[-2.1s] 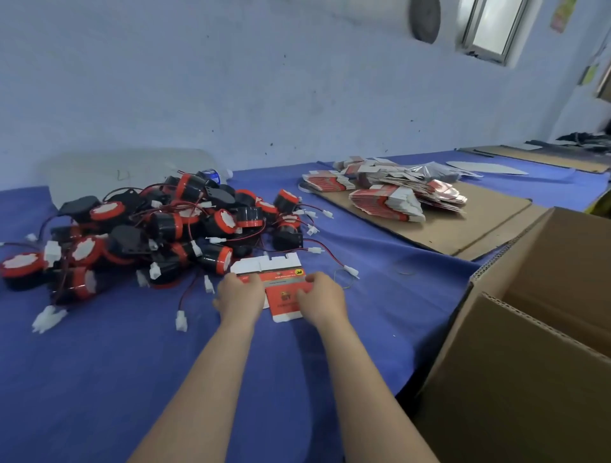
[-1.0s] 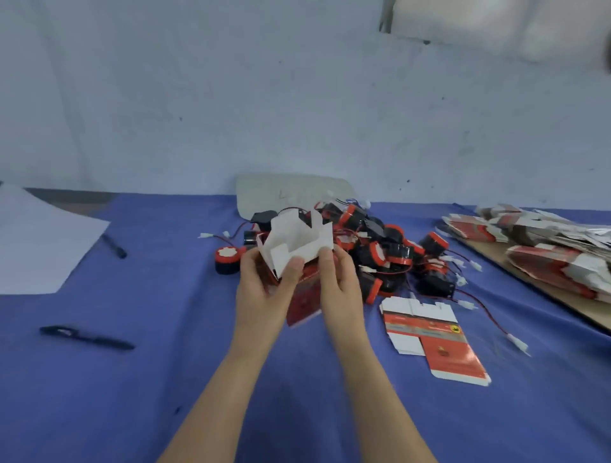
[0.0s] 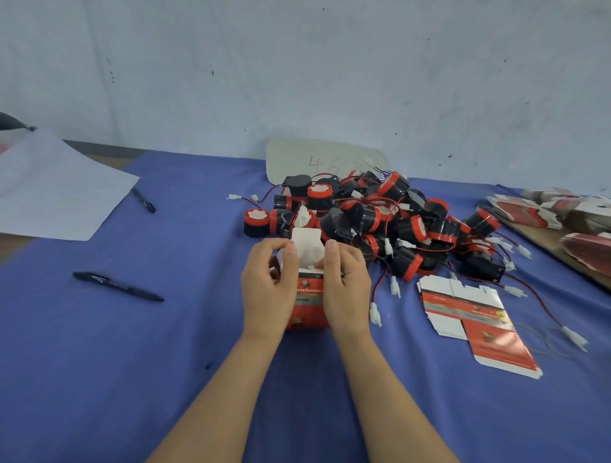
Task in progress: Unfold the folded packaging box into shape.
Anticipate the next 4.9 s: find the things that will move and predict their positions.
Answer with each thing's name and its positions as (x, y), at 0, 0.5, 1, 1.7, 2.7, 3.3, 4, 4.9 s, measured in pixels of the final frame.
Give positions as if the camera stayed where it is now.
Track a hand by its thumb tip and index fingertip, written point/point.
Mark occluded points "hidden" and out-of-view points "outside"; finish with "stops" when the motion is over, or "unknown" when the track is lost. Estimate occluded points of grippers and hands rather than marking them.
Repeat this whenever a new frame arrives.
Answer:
red and white packaging box: (307, 284) (306, 287) (326, 306) (295, 282) (312, 255) (305, 254) (301, 240) (307, 272)
left hand: (290, 245)/(296, 244) (277, 245)/(296, 252) (298, 243)/(309, 250) (245, 237)/(266, 251) (268, 243)/(277, 231) (268, 246)/(272, 243) (274, 251)/(291, 251) (271, 266)/(267, 265)
right hand: (329, 243)/(310, 259) (318, 247)/(321, 252) (312, 284)/(309, 271) (330, 236)/(304, 226) (345, 249)/(329, 256) (332, 251)/(328, 262) (331, 266)/(334, 251) (294, 280)/(298, 294)

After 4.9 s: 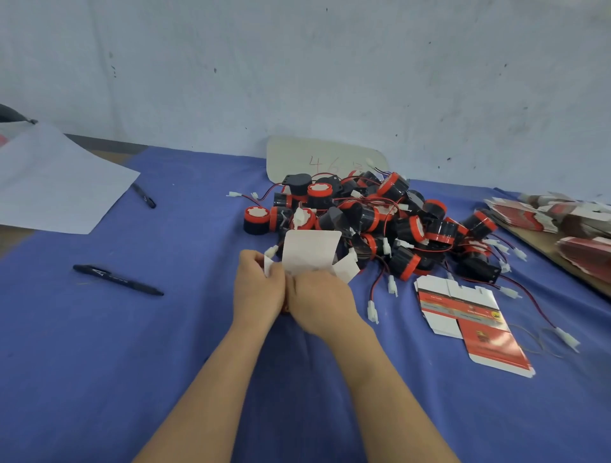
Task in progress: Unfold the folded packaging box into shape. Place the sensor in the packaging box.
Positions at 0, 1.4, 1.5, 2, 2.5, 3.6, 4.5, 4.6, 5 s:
red and white packaging box: (305, 269) (314, 290) (316, 291) (310, 298) (325, 266) (227, 233) (290, 243) (313, 259) (313, 282)
black and red sensor with wire: hidden hidden hidden hidden hidden (296, 252) (377, 238) (393, 240) (322, 262)
left hand: (271, 262)/(267, 262) (289, 261)/(302, 243) (297, 255)/(306, 234) (297, 240)/(292, 240) (300, 230)/(288, 224) (200, 227)/(222, 231) (299, 245)/(283, 241) (316, 284)/(296, 263) (329, 308)/(311, 278)
right hand: (293, 277)/(296, 291) (333, 246)/(336, 222) (336, 241)/(336, 221) (328, 246)/(318, 241) (365, 246)/(359, 246) (338, 242)/(348, 278) (355, 240)/(385, 216) (372, 233)/(398, 213) (298, 259)/(316, 236)

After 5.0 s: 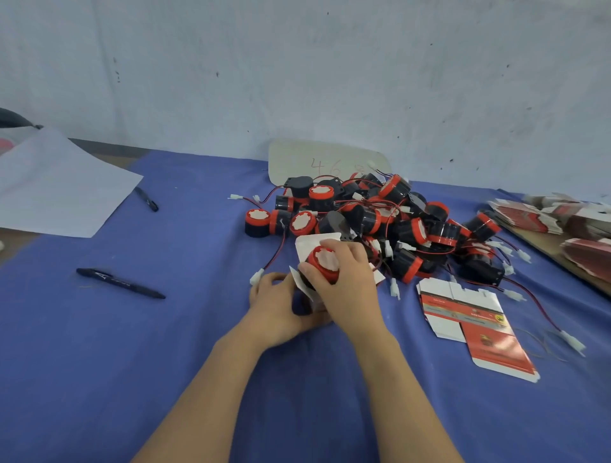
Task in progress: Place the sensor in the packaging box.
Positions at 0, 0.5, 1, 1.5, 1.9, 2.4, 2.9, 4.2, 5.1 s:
red and white packaging box: (315, 284) (307, 278) (307, 272) (315, 282) (317, 284) (314, 285) (317, 284) (315, 284) (312, 281)
black and red sensor with wire: (324, 264) (307, 277) stops
left hand: (331, 311)/(312, 280) (318, 298)/(301, 269) (304, 269)/(303, 264) (313, 278)/(294, 261) (314, 277)/(293, 256) (317, 276)/(297, 259) (312, 278)/(295, 259) (315, 277)/(295, 260) (317, 275)/(289, 260)
right hand: (299, 262)/(317, 239) (308, 269)/(316, 262) (324, 274)/(307, 269) (371, 265)/(356, 258) (345, 252)/(331, 236) (322, 257)/(329, 247) (339, 261)/(344, 240) (334, 276)/(337, 286) (325, 270)/(328, 279)

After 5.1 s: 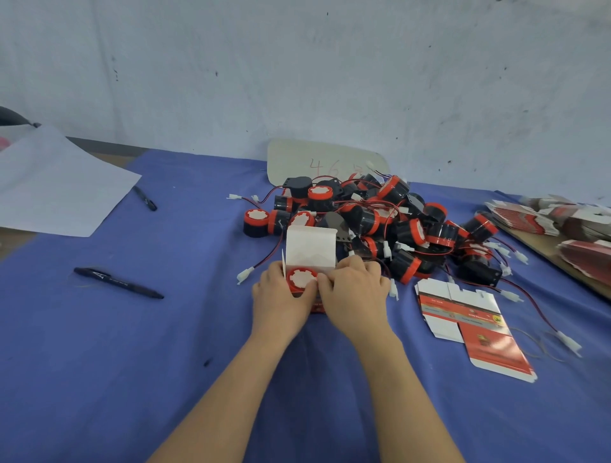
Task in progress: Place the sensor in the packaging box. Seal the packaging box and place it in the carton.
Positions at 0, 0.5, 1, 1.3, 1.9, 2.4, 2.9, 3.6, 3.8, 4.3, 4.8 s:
red and white packaging box: (311, 282) (319, 281) (318, 282) (321, 287) (329, 290) (319, 294) (322, 288) (315, 285) (324, 264) outside hidden
black and red sensor with wire: (302, 280) (316, 280) (315, 284) (317, 286) hidden hidden hidden hidden hidden hidden hidden
left hand: (316, 275)/(288, 260) (309, 258)/(305, 267) (305, 275)/(299, 256) (304, 275)/(303, 261) (333, 293)/(332, 269) (306, 280)/(325, 263) (307, 277)/(293, 254) (306, 276)/(276, 253) (310, 252)/(289, 228) outside outside
right hand: (324, 270)/(327, 280) (333, 280)/(326, 303) (337, 267)/(337, 262) (338, 276)/(335, 276) (334, 296)/(325, 265) (334, 278)/(323, 267) (336, 277)/(327, 275) (334, 279)/(322, 272) (344, 258)/(336, 245) unknown

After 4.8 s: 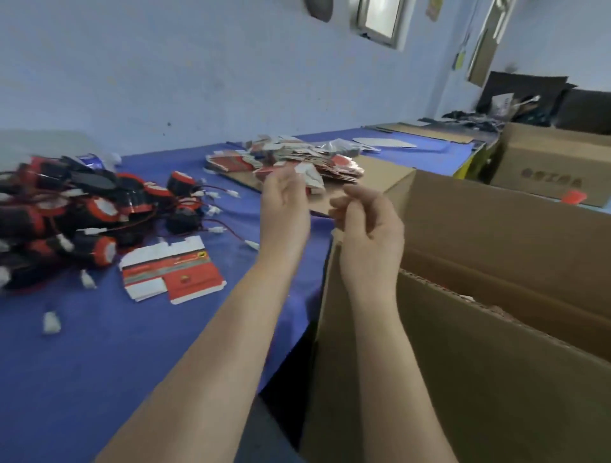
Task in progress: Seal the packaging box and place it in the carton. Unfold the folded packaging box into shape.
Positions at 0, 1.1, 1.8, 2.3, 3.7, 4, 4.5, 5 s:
red and white packaging box: (172, 270) (177, 271) outside outside outside outside outside outside
left hand: (295, 176)/(297, 170) (134, 258)/(134, 263) outside outside outside outside outside outside
right hand: (358, 202)/(343, 185) (210, 267)/(208, 269) outside outside outside outside outside outside

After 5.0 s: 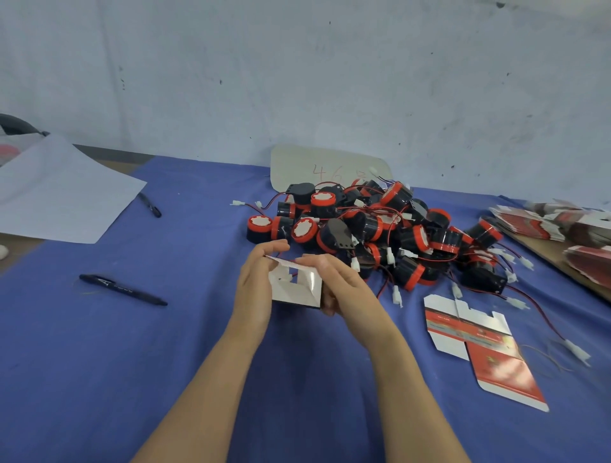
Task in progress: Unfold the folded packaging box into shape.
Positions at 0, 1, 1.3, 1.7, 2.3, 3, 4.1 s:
red and white packaging box: (296, 282) (307, 286) (306, 287) (303, 280) (308, 279) (300, 289) (285, 278)
black and red sensor with wire: (335, 235) (335, 235) (335, 235) (335, 235) (335, 235) (335, 235) (319, 262)
left hand: (270, 261)/(288, 244) (292, 262)/(310, 263) (286, 259)/(303, 258) (279, 261)/(286, 264) (307, 298)/(301, 252) (269, 277)/(272, 250) (264, 273)/(264, 246)
right hand: (311, 263)/(293, 267) (295, 277)/(302, 261) (294, 274)/(299, 262) (298, 276)/(316, 245) (303, 315)/(303, 316) (315, 269)/(299, 265) (321, 269)/(324, 250)

